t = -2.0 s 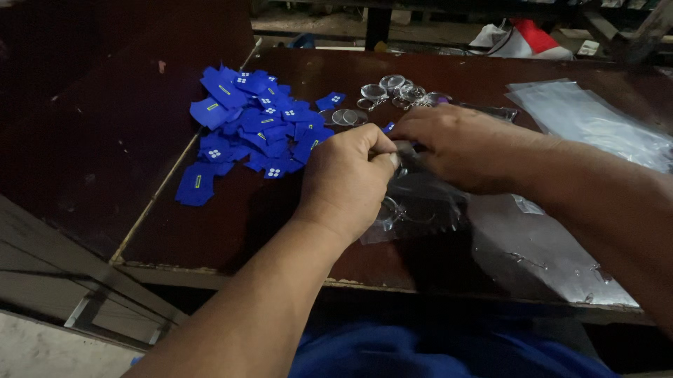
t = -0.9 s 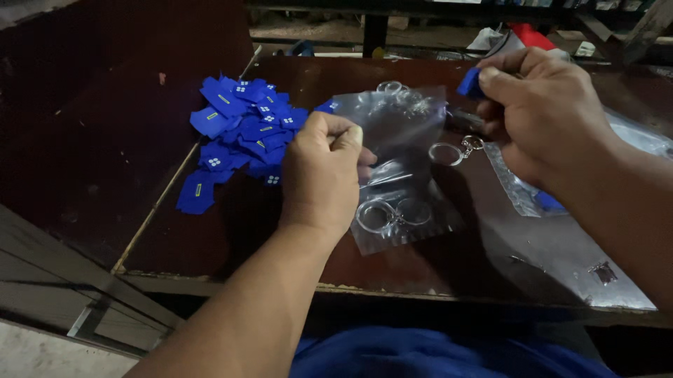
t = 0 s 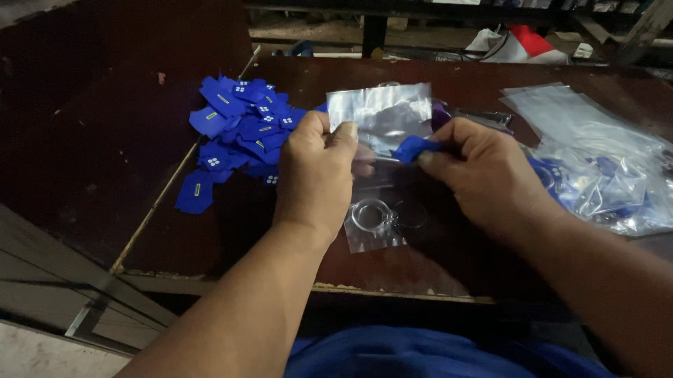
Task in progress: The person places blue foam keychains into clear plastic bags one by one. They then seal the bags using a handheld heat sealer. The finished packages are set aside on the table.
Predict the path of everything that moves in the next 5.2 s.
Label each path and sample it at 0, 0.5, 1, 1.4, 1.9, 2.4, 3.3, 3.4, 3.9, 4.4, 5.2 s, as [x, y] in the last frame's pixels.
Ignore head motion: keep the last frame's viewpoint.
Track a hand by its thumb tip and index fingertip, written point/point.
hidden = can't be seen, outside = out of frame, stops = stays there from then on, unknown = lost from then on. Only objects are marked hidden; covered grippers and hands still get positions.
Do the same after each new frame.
clear plastic bag containing a keyring: [385, 168] [393, 171] [399, 171] [404, 174] [409, 177] stops
blue foam tag with white dots: [416, 149] [436, 145] [439, 141] [441, 137] [452, 132] [470, 109] [433, 97] [433, 97] [437, 78] [432, 95] [431, 84]
left hand: [351, 123]/[352, 141] [354, 137]/[356, 136] [363, 148]/[369, 138] [366, 144]/[372, 144] [371, 143]/[376, 153] [371, 145]/[377, 157] [375, 143]/[378, 156] stops
right hand: [422, 160]/[424, 161] [436, 155]/[443, 150] [448, 144]/[441, 137] [453, 138]/[451, 142] [467, 127]/[467, 137] [481, 117]/[479, 129] [440, 113]/[446, 115] [439, 112]/[450, 115] [444, 94]/[451, 96] [439, 114]/[447, 109] [436, 104]/[444, 105]

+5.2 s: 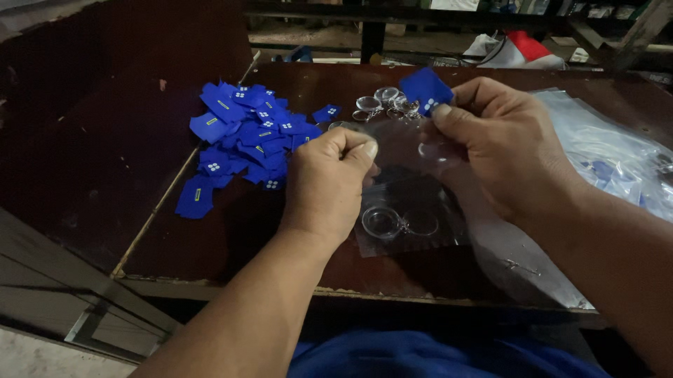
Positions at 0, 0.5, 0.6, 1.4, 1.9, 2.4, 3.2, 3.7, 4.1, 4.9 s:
clear plastic bag containing a keyring: [407, 186] [407, 187] [407, 188] [387, 179] [377, 183] [375, 181] [369, 181] [385, 179] stops
blue foam tag with white dots: [426, 91] [433, 92] [415, 113] [371, 145] [349, 162] [372, 166] [409, 173] [422, 167] [433, 164] [431, 169]
left hand: [373, 148]/[378, 157] [370, 143]/[376, 156] [369, 145]/[377, 154] [344, 157]/[354, 143] [328, 150]/[343, 153] [331, 158]/[343, 150] [333, 157]/[341, 139] [353, 148]/[359, 141] stops
right hand: [432, 110]/[440, 111] [429, 130]/[437, 125] [431, 133]/[437, 122] [441, 143]/[414, 140] [417, 174]/[373, 174] [405, 165]/[378, 167] [417, 181]/[429, 171] [440, 162]/[439, 150] [443, 171]/[429, 150] [447, 157]/[439, 152]

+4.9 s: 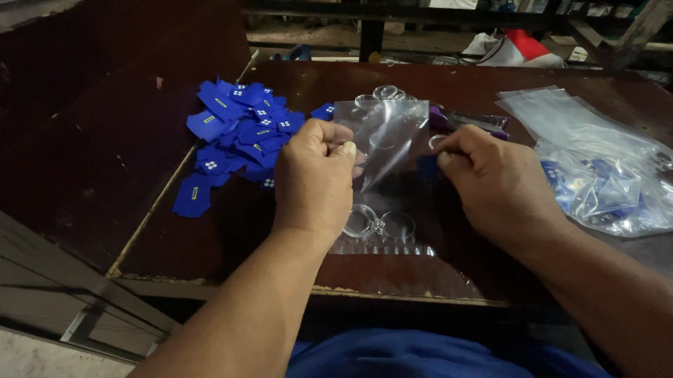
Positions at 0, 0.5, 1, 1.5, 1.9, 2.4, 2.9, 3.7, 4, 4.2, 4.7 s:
clear plastic bag containing a keyring: [383, 176] [386, 175] [387, 176] [387, 171] [386, 172] [388, 175] [394, 180] stops
blue foam tag with white dots: [429, 167] [437, 160] [442, 151] [444, 157] [448, 155] [446, 150] [456, 65] [418, 91] [422, 83] [419, 94] [417, 97]
left hand: [348, 146]/[355, 141] [349, 145]/[354, 141] [350, 147]/[354, 141] [350, 141]/[351, 142] [350, 143]/[351, 141] [357, 145]/[361, 140] [362, 145]/[369, 150] stops
right hand: [445, 156]/[437, 150] [458, 154]/[441, 147] [456, 150]/[452, 152] [457, 149]/[454, 154] [462, 152]/[465, 140] [456, 156]/[443, 140] [459, 75]/[462, 72] [421, 99]/[418, 100] [429, 87]/[437, 92] [423, 99]/[424, 99] [422, 105]/[418, 107]

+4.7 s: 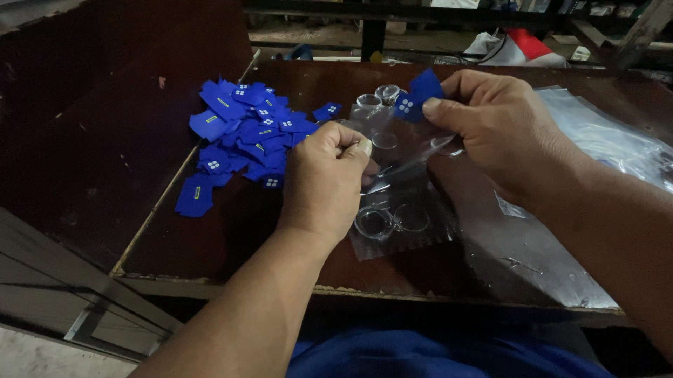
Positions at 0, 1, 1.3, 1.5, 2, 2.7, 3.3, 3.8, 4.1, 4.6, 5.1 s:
clear plastic bag containing a keyring: [400, 182] [376, 171] [376, 173] [377, 174] [387, 168] [387, 169] [398, 176] stops
blue foam tag with white dots: [419, 97] [397, 168] [399, 168] [405, 168] [422, 159] [436, 153] [459, 125] [453, 79] [452, 87] [447, 70] [428, 96]
left hand: [368, 144]/[371, 153] [341, 133]/[348, 140] [346, 137]/[351, 142] [348, 136]/[353, 141] [347, 136]/[352, 141] [348, 139]/[355, 141] [363, 143]/[370, 151] [365, 146]/[370, 152] stops
right hand: [424, 105]/[420, 107] [414, 170]/[395, 148] [413, 177]/[414, 166] [415, 176]/[414, 164] [439, 162]/[435, 150] [448, 158]/[437, 145] [465, 126]/[460, 120] [462, 86]/[459, 74] [450, 83]/[463, 75] [447, 87]/[446, 68] [425, 106]/[418, 105]

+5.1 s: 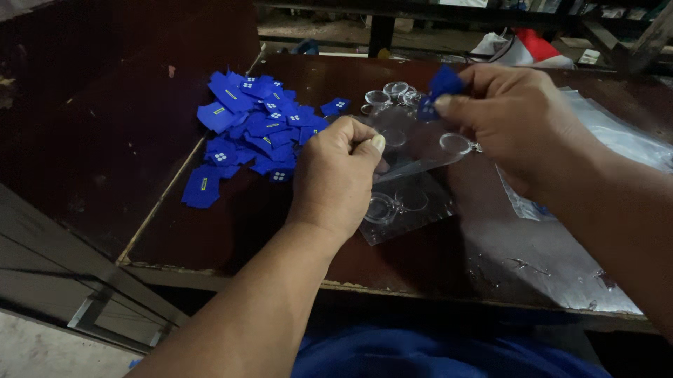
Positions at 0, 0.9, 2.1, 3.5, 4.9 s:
blue foam tag with white dots: [441, 93] [452, 87] [434, 105] [453, 112] [431, 229]
right hand: [437, 103]/[429, 102] [445, 94]/[446, 97] [429, 124]/[430, 115] [452, 121]/[443, 137] [462, 119]/[462, 94]

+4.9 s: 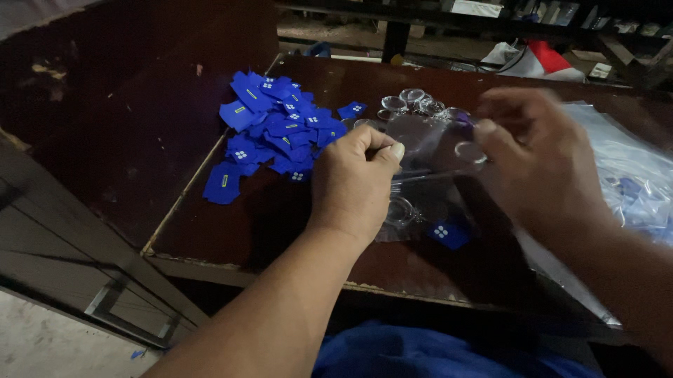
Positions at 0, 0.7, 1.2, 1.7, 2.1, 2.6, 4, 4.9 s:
clear plastic bag containing a keyring: [421, 178] [421, 176] [423, 176] [422, 176] [423, 175] [423, 175] [427, 176] [435, 181]
blue foam tag with white dots: [448, 234] hidden hidden hidden [490, 178] [488, 179] [495, 177] [520, 89]
left hand: [398, 149]/[398, 157] [392, 148]/[393, 160] [393, 147]/[392, 159] [390, 148]/[392, 161] [391, 146]/[393, 160] [392, 147]/[395, 162] [397, 148]/[398, 155] [406, 157]/[407, 167]
right hand: [484, 127]/[485, 103] [441, 198]/[438, 192] [451, 198]/[448, 194] [468, 215]/[457, 201] [489, 182]/[497, 194] [497, 195]/[482, 180] [501, 190]/[488, 188] [508, 98]/[511, 93]

